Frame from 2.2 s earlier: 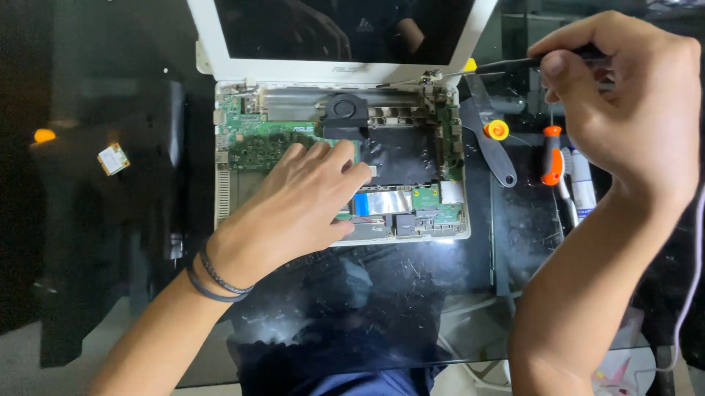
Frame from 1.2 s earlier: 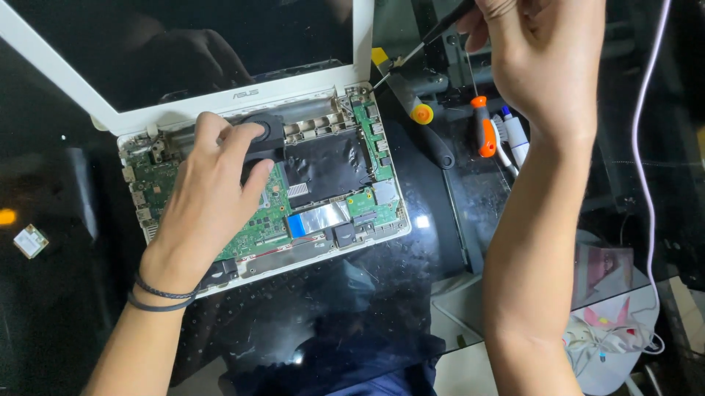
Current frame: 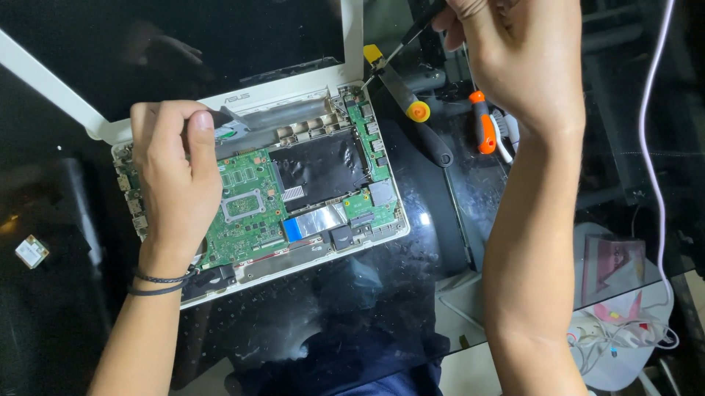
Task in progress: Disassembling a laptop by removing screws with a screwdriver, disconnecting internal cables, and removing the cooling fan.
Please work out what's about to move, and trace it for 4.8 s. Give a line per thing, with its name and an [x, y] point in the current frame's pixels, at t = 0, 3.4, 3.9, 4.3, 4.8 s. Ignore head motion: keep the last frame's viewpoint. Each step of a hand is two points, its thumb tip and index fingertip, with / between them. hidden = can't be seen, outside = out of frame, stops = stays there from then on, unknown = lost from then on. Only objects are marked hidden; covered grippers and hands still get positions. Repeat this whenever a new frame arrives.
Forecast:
black precision screwdriver with blue cap: [419, 27] hidden [367, 19] [372, 21] [377, 22]
black laptop cooling fan: [218, 124] [207, 111] stops
left hand: [201, 114]/[208, 119] [269, 138]/[269, 157] [265, 137]/[266, 162] [263, 137]/[266, 164] [259, 136]/[265, 168]

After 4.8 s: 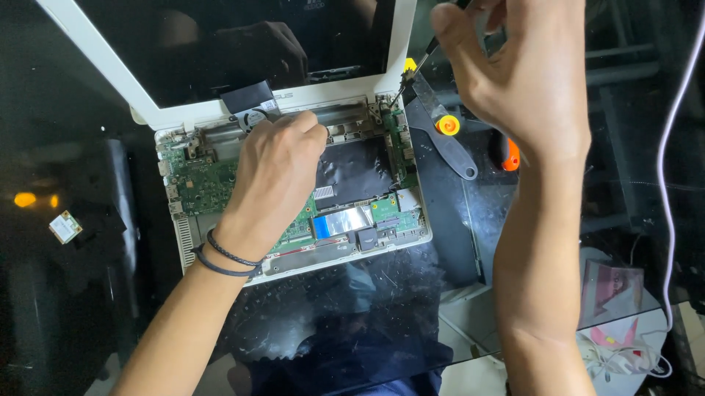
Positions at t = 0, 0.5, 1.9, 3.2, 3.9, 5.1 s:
black precision screwdriver with blue cap: [436, 40] [443, 38] [451, 41] [451, 42] [458, 41] [457, 43]
left hand: [297, 135]/[301, 166] [300, 136]/[303, 165] [301, 136]/[301, 168] [321, 138]/[312, 158] [327, 142]/[313, 155] [328, 144]/[315, 152]
right hand: [439, 15]/[478, 17] [446, 9]/[474, 5] [489, 12]/[486, 11] [451, 16]/outside [488, 13]/outside [467, 18]/[496, 13]

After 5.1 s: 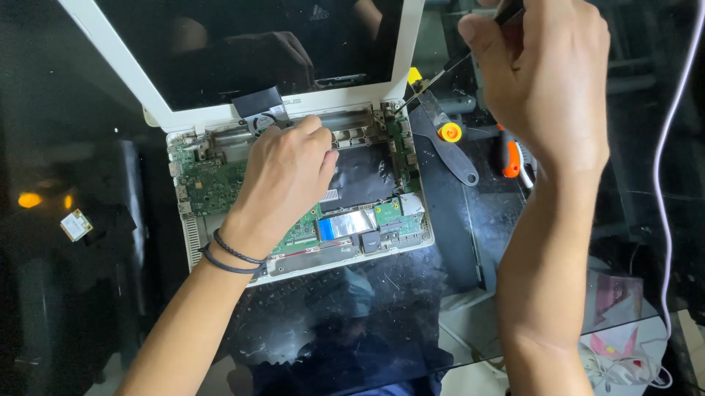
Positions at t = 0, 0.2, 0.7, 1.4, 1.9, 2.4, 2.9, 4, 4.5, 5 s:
black precision screwdriver with blue cap: [462, 54] [459, 55] [459, 55] [440, 62] [419, 66] [403, 73] [382, 91] [521, 80] [505, 73] [491, 75]
left hand: [334, 148]/[321, 156] [334, 148]/[321, 154] [334, 148]/[320, 157] [342, 151]/[325, 141] [331, 149]/[324, 150] [325, 142]/[320, 148] [333, 145]/[323, 149] [337, 177]/[331, 141] [330, 182]/[326, 146] [332, 180]/[327, 145]
right hand: [472, 31]/[499, 26] [465, 40]/[482, 20] [463, 33]/[482, 9] [451, 18]/[469, 24] [426, 29]/[439, 15] [412, 41]/[429, 29] [376, 65]/[390, 49] [544, 52]/[562, 39] [530, 61]/[540, 43] [514, 65]/[519, 50]

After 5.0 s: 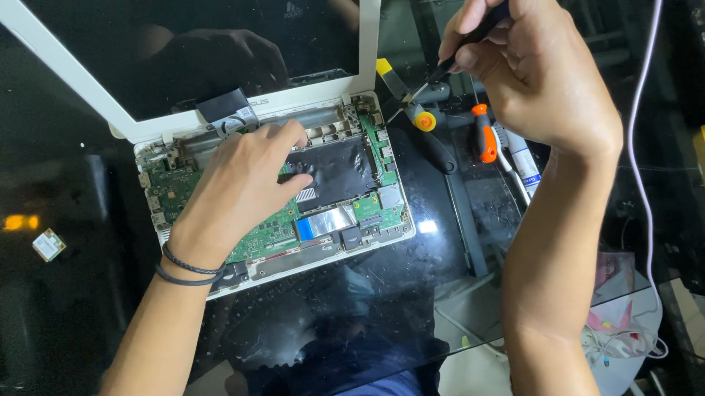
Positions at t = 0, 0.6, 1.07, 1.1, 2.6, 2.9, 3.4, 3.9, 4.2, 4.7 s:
black precision screwdriver with blue cap: [449, 62] [447, 66] [444, 66] [444, 66] [436, 63] [436, 61] [432, 61] [439, 66] [441, 67] [444, 62]
right hand: [472, 49]/[472, 33] [470, 49]/[467, 33] [469, 48]/[468, 32] [470, 48]/[467, 33] [453, 59]/[437, 31] [442, 54]/[441, 26] [423, 53]/[446, 14] [435, 51]/[453, 16] [437, 41]/[460, 20] [444, 38]/[456, 12]

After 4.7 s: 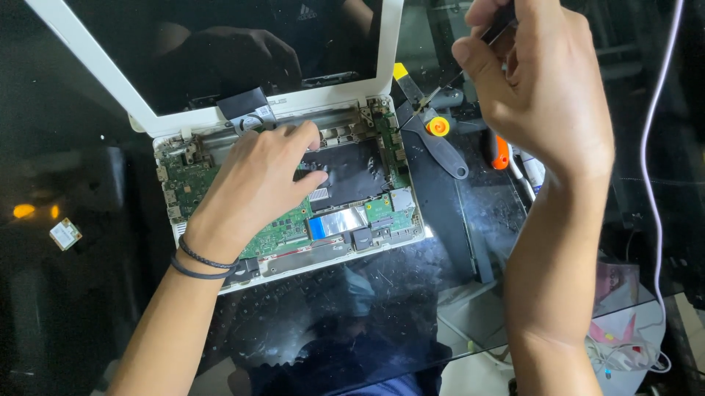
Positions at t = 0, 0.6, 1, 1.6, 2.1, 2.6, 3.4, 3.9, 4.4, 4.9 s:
black precision screwdriver with blue cap: [466, 68] [423, 50] [409, 65] [359, 94] [363, 92] [478, 83] [456, 94] [455, 94] [459, 100] [454, 105]
left hand: [321, 174]/[309, 150] [319, 154]/[307, 134] [312, 150]/[299, 151] [326, 153]/[299, 151] [328, 172]/[301, 147] [317, 184]/[303, 147] stops
right hand: [466, 44]/[481, 20] [442, 15]/[458, 7] [424, 29]/[437, 15] [356, 66]/[376, 54] [369, 60]/[388, 46] [491, 54]/[511, 47] [463, 71]/[470, 61] [461, 73]/[467, 62] [450, 90]/[486, 62] [453, 88]/[467, 83]

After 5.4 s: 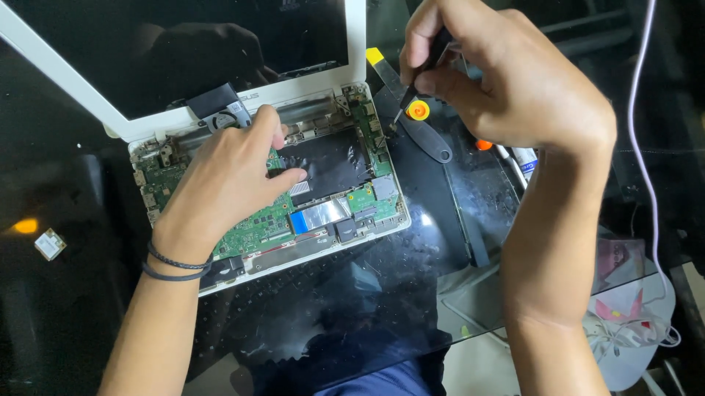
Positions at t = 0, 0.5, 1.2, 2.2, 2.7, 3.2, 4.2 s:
left hand: [300, 178]/[276, 143] [300, 178]/[276, 141] [300, 179]/[276, 143] [300, 178]/[275, 146] [298, 167]/[281, 137] [400, 123]/[410, 112] [400, 112]/[394, 106]
right hand: [423, 71]/[419, 59] [431, 68]/[424, 49] [409, 68]/[432, 41] [402, 74]/[427, 49] [402, 85]/[414, 60] [411, 71]/[413, 56] [414, 71]/[413, 57]

